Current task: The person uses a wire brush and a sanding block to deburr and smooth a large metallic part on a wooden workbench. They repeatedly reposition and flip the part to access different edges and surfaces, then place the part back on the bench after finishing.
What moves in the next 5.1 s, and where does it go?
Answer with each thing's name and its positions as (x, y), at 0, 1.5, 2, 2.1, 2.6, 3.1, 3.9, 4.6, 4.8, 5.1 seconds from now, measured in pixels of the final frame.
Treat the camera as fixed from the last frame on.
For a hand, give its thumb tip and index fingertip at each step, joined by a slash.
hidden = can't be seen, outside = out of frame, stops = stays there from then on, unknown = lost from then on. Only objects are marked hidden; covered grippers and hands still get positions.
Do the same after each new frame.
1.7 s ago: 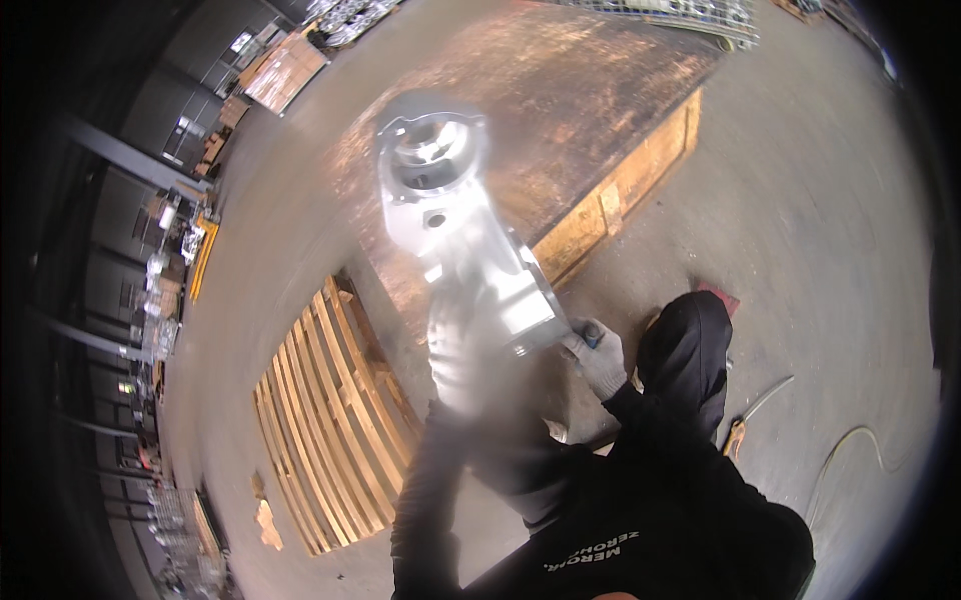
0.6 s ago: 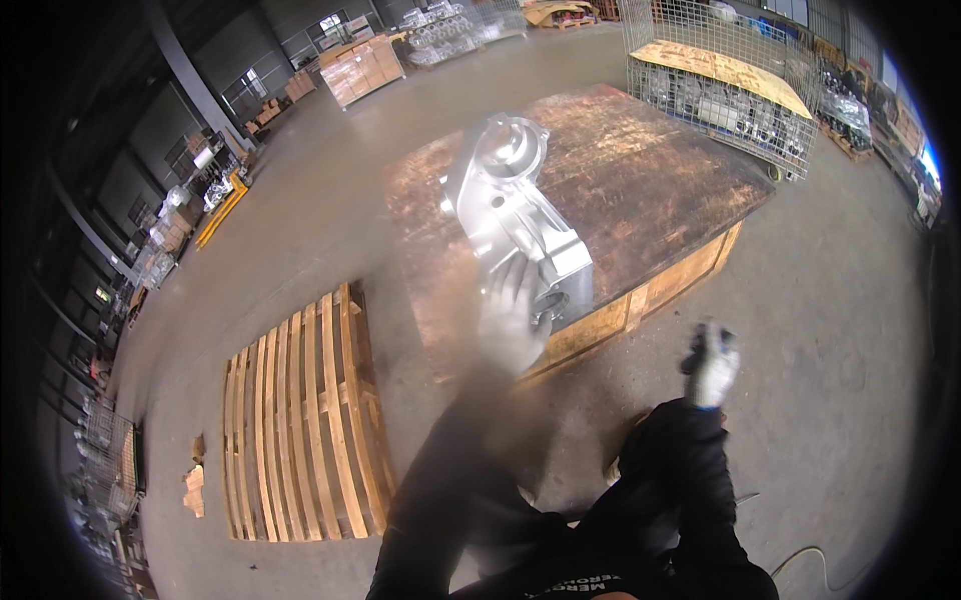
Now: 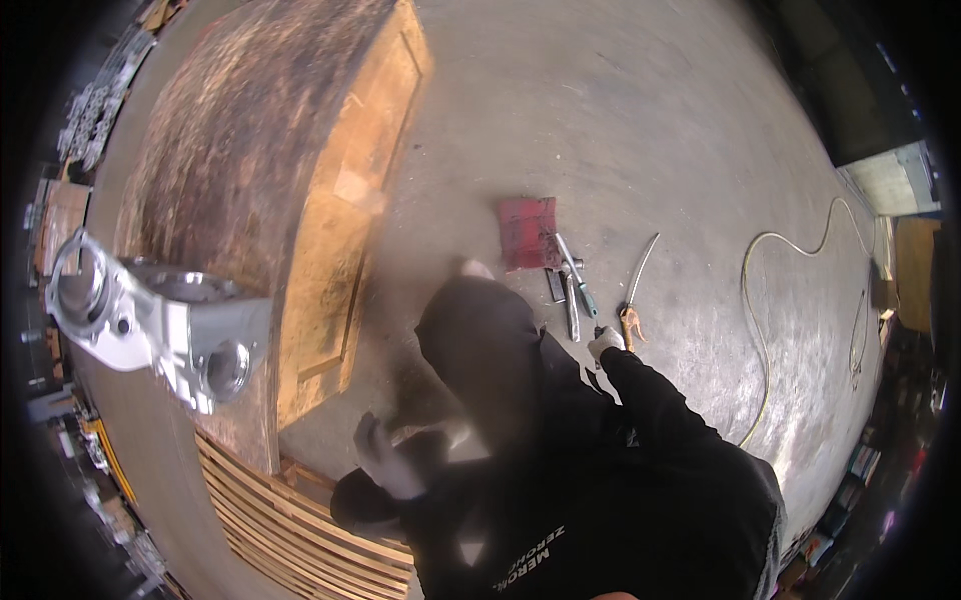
large silver metal casting: (158, 322) (158, 322) (158, 322) (158, 322) (158, 322) (145, 317) (173, 288) (169, 285) (171, 281) (171, 289)
maroon abrasive pad: (527, 232) (350, 358) (334, 392) (334, 388) (340, 368) (250, 338) (247, 361) (258, 302) (265, 309) (282, 228)
left hand: (385, 427)/(371, 416) (359, 402)/(329, 383) (349, 391)/(345, 376) (360, 388)/(362, 372) (355, 385)/(350, 373) (179, 399)/(165, 381) (208, 262)/(200, 257) (190, 229)/(193, 241) (202, 232)/(195, 232) (121, 273)/(106, 265)
right hand: (589, 341)/(596, 335) (390, 340)/(380, 319) (373, 407)/(332, 389) (377, 418)/(328, 409) (360, 381)/(340, 345) (306, 317)/(264, 336) (296, 368)/(260, 359) (307, 295)/(274, 293) (314, 312)/(277, 306) (304, 256)/(269, 215)

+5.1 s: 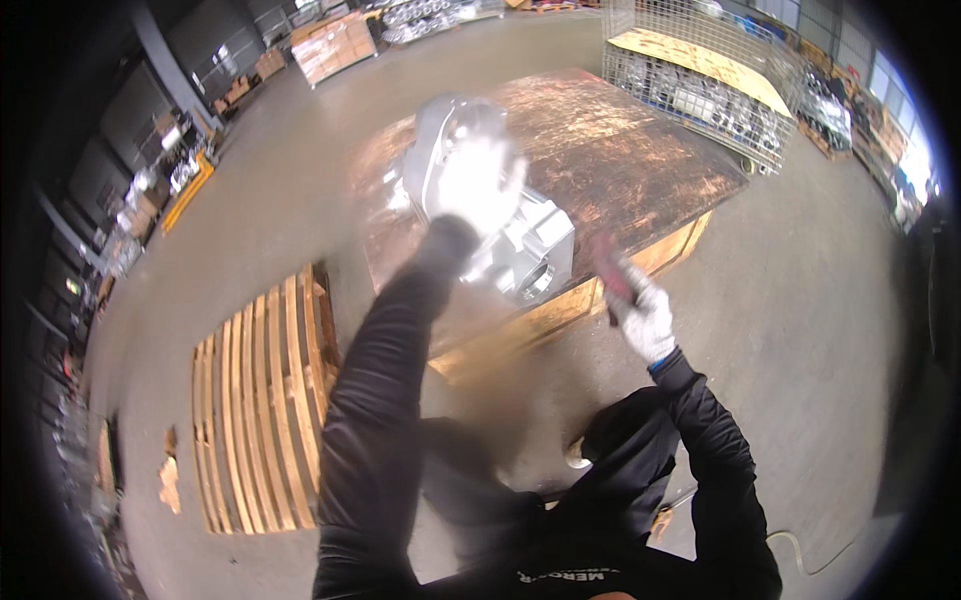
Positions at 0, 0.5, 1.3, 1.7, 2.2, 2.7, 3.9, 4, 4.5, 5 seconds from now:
large silver metal casting: (488, 207) (495, 210) (476, 214) (479, 210) (480, 207) (488, 210) (489, 235) (487, 240) (491, 248) (491, 238)
maroon abrasive pad: (610, 270) (493, 126) (479, 154) (465, 146) (474, 159) (530, 190) (448, 303) (463, 298) (413, 341) (438, 309)
left hand: (516, 168)/(501, 147) (468, 92)/(466, 84) (442, 97)/(454, 99) (433, 95)/(456, 100) (471, 113)/(466, 98) (469, 111)/(473, 98) (426, 186)/(408, 151) (409, 221)/(393, 189) (380, 266)/(383, 250) (378, 261)/(376, 251)
right hand: (605, 295)/(608, 256) (491, 158)/(486, 146) (470, 160)/(468, 159) (464, 148)/(457, 144) (483, 173)/(471, 153) (559, 202)/(533, 187) (461, 337)/(450, 308) (475, 340)/(463, 314) (424, 351)/(415, 325) (430, 311)/(427, 303)

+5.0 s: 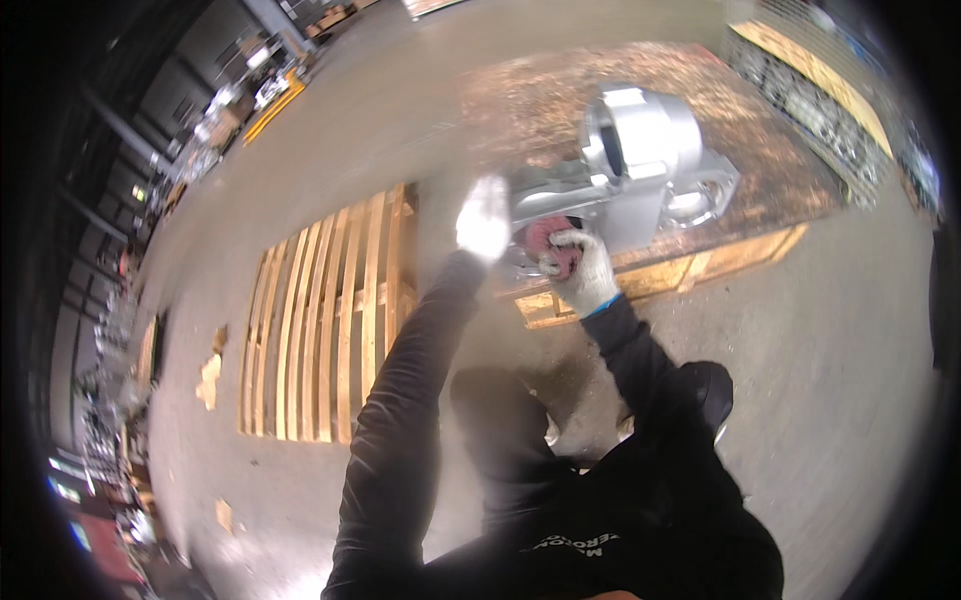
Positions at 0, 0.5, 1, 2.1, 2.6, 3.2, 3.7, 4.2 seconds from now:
maroon abrasive pad: (551, 244) (565, 252) (540, 251) (561, 236) (575, 278) (709, 201) (693, 224) (651, 242)
left hand: (496, 184)/(492, 175) (527, 255)/(508, 246) (536, 247)/(543, 236) (561, 225)/(562, 217) (577, 286)/(570, 270) (717, 191)/(710, 171) (672, 178)/(660, 164) (654, 181)/(646, 170)
right hand: (543, 245)/(540, 236) (580, 254)/(572, 242) (705, 159)/(718, 143) (670, 89)/(679, 83) (658, 262)/(662, 248) (707, 230)/(697, 207) (679, 235)/(683, 234) (641, 248)/(647, 224)

